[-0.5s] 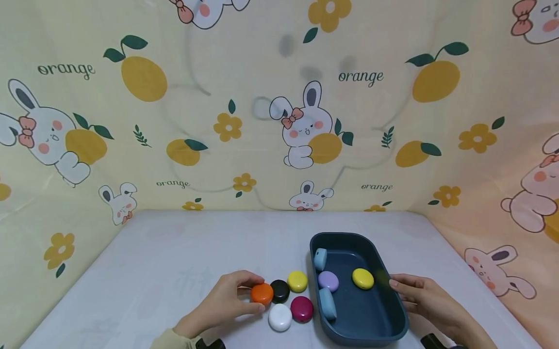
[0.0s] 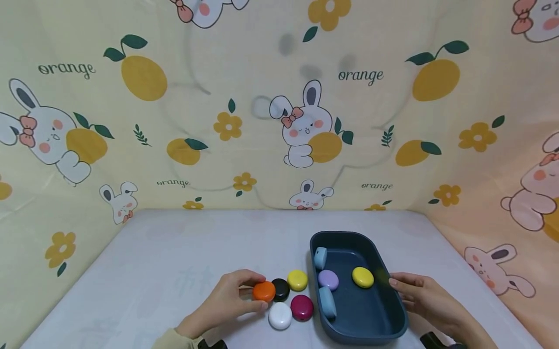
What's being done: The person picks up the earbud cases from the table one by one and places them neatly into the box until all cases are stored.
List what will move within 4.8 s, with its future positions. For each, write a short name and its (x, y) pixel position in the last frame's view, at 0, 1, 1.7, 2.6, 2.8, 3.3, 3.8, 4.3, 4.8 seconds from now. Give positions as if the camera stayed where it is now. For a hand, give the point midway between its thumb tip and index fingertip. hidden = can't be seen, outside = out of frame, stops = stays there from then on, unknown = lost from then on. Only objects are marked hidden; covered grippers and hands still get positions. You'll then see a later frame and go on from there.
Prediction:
orange earbud case: (264, 292) (327, 260) (339, 265) stops
left hand: (273, 292) (336, 260) (339, 256) (289, 285) (289, 288) (286, 300) (291, 308) (293, 311) (293, 315)

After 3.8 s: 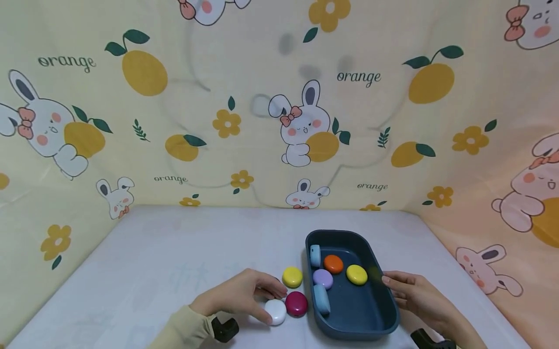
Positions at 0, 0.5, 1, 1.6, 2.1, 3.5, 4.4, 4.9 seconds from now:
white earbud case: (275, 312) (275, 311) (275, 313) (275, 310) (273, 303) (326, 274) (339, 292) (339, 292)
left hand: (286, 305) (288, 308) (288, 311) (288, 308) (286, 300) (339, 271) (352, 274) (307, 237)

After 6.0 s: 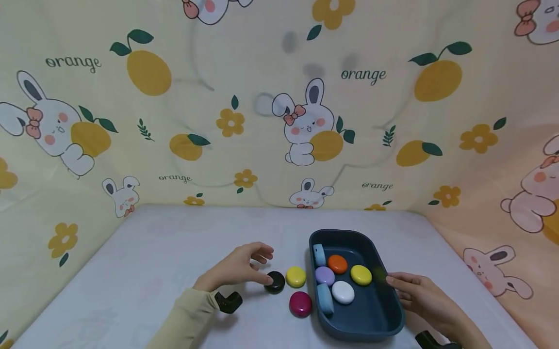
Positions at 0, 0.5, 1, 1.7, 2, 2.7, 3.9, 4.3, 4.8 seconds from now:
black earbud case: (274, 282) (274, 282) (274, 282) (274, 282) (275, 281) (275, 282) (276, 280) (276, 276) (298, 258)
left hand: (279, 265) (282, 269) (280, 272) (282, 278) (283, 280) (283, 280) (284, 278) (284, 275) (307, 259)

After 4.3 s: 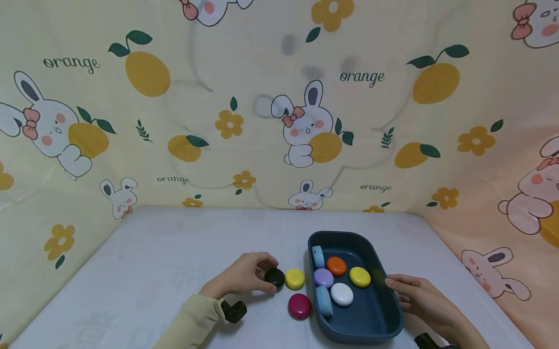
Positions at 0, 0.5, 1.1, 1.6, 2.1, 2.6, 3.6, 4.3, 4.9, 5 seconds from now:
black earbud case: (274, 278) (297, 260) (349, 298) (353, 323) stops
left hand: (283, 276) (306, 261) (358, 297) (353, 292) (318, 266) (304, 289) (308, 306) (313, 306) stops

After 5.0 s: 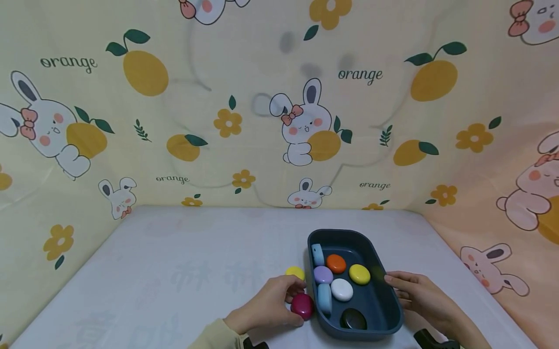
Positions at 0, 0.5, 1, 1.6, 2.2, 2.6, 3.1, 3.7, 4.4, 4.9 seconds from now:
magenta earbud case: (302, 306) (300, 299) (298, 294) (293, 287) (308, 265) (337, 274) (350, 295) (370, 303) stops
left hand: (313, 303) (309, 297) (307, 292) (302, 286) (317, 265) (345, 273) (354, 284) (306, 251) (298, 260) (302, 265)

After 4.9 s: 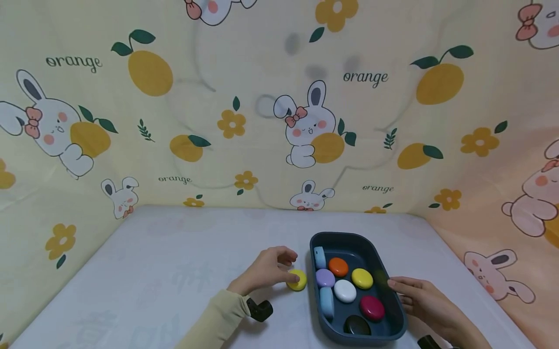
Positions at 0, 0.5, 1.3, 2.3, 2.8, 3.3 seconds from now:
yellow earbud case: (297, 280) (297, 278) (297, 279) (295, 254) (316, 241) (338, 245)
left hand: (304, 267) (306, 273) (307, 277) (305, 252) (325, 240) (346, 243)

